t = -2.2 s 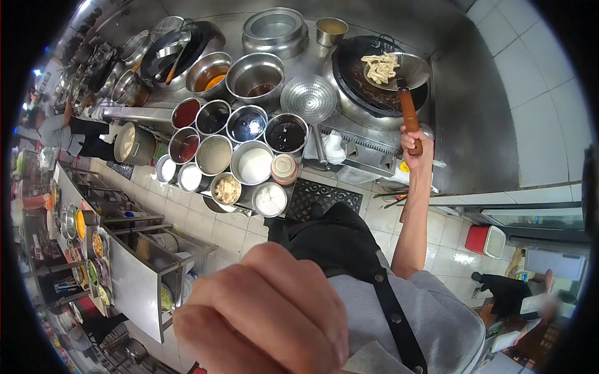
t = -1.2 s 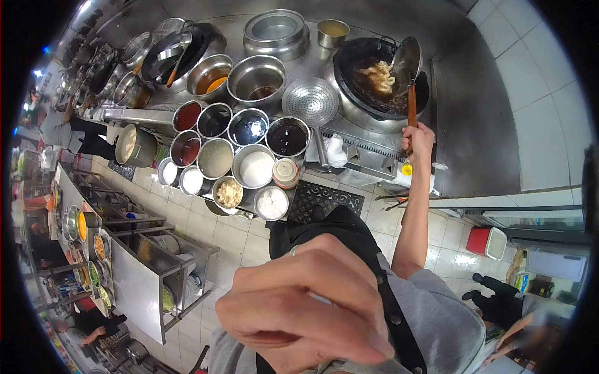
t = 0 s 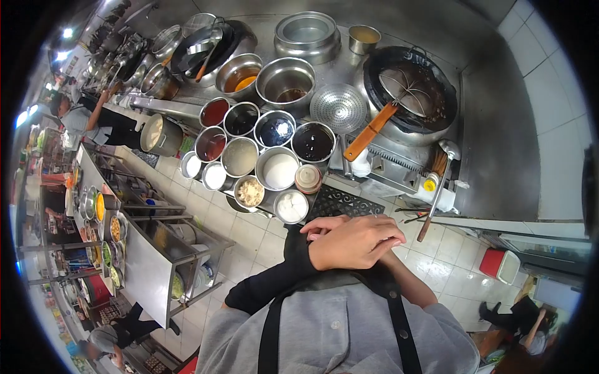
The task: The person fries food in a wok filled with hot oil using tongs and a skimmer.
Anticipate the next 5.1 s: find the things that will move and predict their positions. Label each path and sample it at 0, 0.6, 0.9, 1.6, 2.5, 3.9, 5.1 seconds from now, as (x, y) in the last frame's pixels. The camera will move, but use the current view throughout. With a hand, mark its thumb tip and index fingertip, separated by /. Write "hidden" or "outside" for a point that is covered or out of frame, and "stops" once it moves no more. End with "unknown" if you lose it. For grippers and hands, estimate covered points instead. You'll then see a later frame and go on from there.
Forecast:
wire mesh skimmer with wooden handle: (396, 102) (396, 102) (396, 102) (396, 102) (396, 102) (396, 102) (423, 108)
left hand: (397, 244)/(400, 240) (364, 238)/(367, 232) (376, 231)/(361, 233) (380, 235)/(367, 233) (384, 236)/(370, 235) (364, 225)/(354, 233) (421, 154)/(421, 146)
right hand: (312, 251)/(302, 241) (324, 235)/(311, 227) (322, 230)/(311, 223) (319, 229)/(314, 227) (322, 230)/(314, 227) (315, 227)/(311, 225) (422, 233)/(417, 233)

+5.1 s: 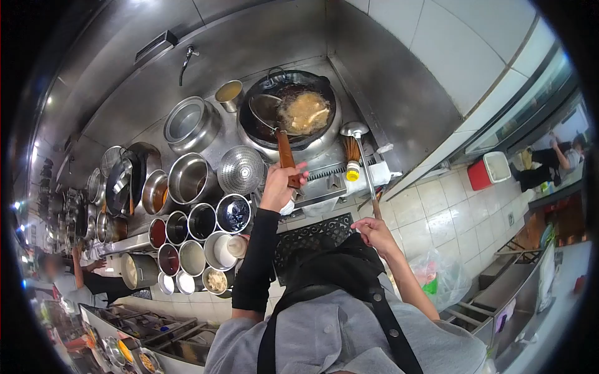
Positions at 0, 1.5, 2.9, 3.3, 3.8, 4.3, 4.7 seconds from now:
wire mesh skimmer with wooden handle: (279, 129) (272, 116) (258, 119) (258, 119) (263, 115) stops
long-handled steel ladle: (365, 168) (353, 114) (297, 109) (292, 128) (303, 117) (307, 104) (303, 115)
batch of pale battered food strips: (306, 112) (272, 94) (255, 100) (267, 96) (261, 101) stops
left hand: (297, 169)/(296, 161) (275, 172)/(277, 157) (283, 194)/(277, 176) (281, 192)/(276, 174) (283, 186)/(279, 170) (286, 191)/(281, 173) (288, 192)/(281, 175)
right hand: (357, 226)/(352, 228) (344, 175)/(350, 185) (330, 156)/(336, 155) (334, 171)/(340, 171) (337, 168)/(343, 169) (338, 166)/(346, 166) (332, 166)/(339, 166)

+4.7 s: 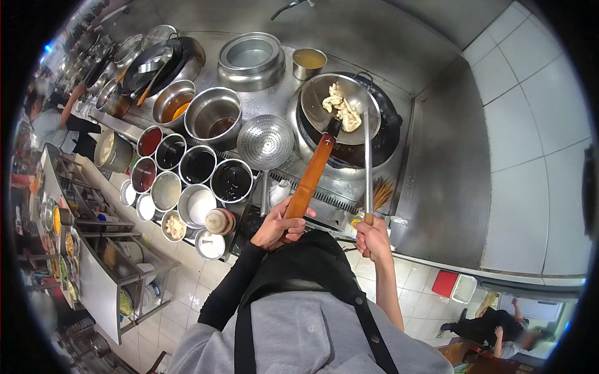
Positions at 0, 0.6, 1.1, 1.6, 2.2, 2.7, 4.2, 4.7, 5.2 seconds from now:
wire mesh skimmer with wooden handle: (333, 127) (336, 131) (333, 132) (317, 134) stops
long-handled steel ladle: (368, 154) (363, 163) (388, 201) (366, 227) hidden hidden hidden hidden hidden
left hand: (303, 224)/(307, 200) (312, 197)/(319, 183) (297, 188)/(305, 175) (236, 290)/(244, 274) (154, 306)/(159, 301) (141, 276)/(147, 281) (109, 259)/(104, 266) (110, 257)/(105, 264) (124, 256)/(120, 263)
right hand: (356, 223)/(361, 228) (352, 226)/(357, 230) (353, 248)/(354, 255) (336, 242)/(352, 235) (106, 307)/(108, 305) (114, 312)/(127, 305) (82, 269)/(90, 268) (87, 267)/(96, 265) (89, 268)/(98, 266)

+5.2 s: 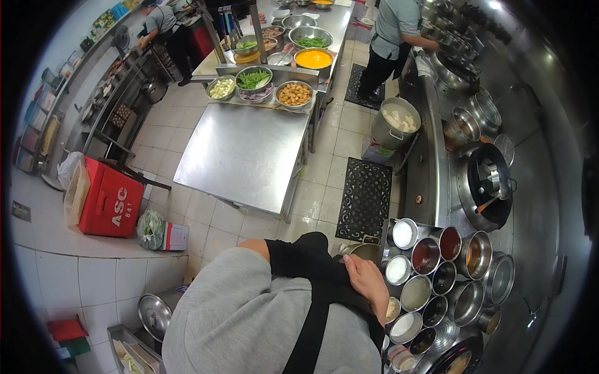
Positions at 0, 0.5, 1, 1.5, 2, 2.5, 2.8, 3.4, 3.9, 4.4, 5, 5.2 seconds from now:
left hand: (354, 273)/(347, 274) (354, 271)/(346, 272) (355, 270)/(348, 269) (357, 270)/(351, 268) (358, 270)/(352, 268) (355, 271)/(349, 269) (354, 272)/(348, 270) (352, 270)/(346, 267) (350, 268)/(345, 265) stops

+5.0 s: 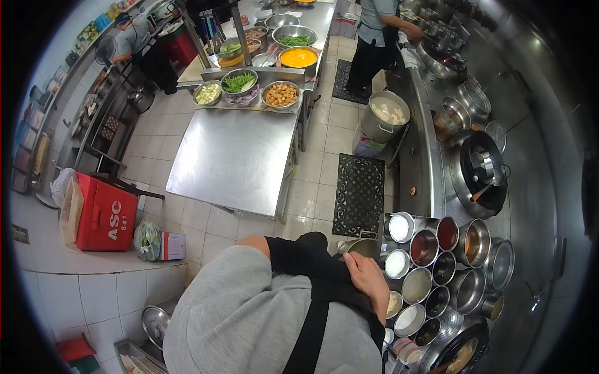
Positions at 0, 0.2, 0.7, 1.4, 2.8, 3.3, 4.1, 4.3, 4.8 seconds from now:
wire mesh skimmer with wooden handle: (453, 361) (453, 361) (453, 361) (453, 361) outside outside outside outside outside
batch of pale battered food strips: (463, 354) (463, 354) (463, 354) (463, 354) (460, 373) (460, 373) outside outside outside
left hand: (346, 266)/(340, 261) (345, 266)/(340, 262) (370, 304)/(369, 302) (346, 314)/(346, 312) (438, 372)/(438, 372) outside/(436, 373) outside outside outside
right hand: (347, 254)/(351, 264) (347, 253)/(351, 264) (355, 258)/(353, 267) (359, 262)/(352, 269) outside outside outside outside outside

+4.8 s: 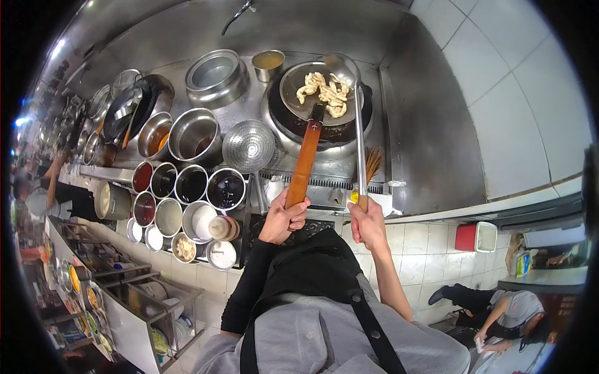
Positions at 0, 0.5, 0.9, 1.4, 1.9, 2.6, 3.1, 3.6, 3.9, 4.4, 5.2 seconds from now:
wire mesh skimmer with wooden handle: (317, 112) (316, 118) (321, 123) (323, 119) (332, 113) (318, 109) (310, 108) (316, 108) (314, 106) (306, 112) (301, 118)
long-handled steel ladle: (359, 131) (347, 138) (353, 128) (352, 138) (345, 140) (339, 131) (350, 124) (341, 126) (337, 130) (366, 122) (385, 173)
batch of pale battered food strips: (325, 93) (326, 85) (326, 98) (333, 99) (346, 86) (335, 79) (312, 90) (323, 92) (323, 88) (313, 97) (307, 99)
left hand: (306, 205)/(304, 193) (304, 211)/(302, 202) (308, 213)/(305, 203) (306, 208)/(305, 199) (307, 212)/(308, 198) (298, 207)/(295, 197) (296, 204)/(295, 191) (297, 203)/(296, 194) (295, 200)/(295, 191) (291, 178)/(292, 168) (285, 176)/(283, 168)
right hand: (348, 203)/(355, 210) (352, 201)/(356, 206) (361, 194)/(364, 198) (366, 207)/(370, 203) (350, 201)/(354, 201) (354, 195)/(358, 195) (360, 184)/(363, 184) (350, 200)/(355, 201) (346, 201)/(352, 202) (359, 184)/(362, 187) (364, 219)/(366, 221)

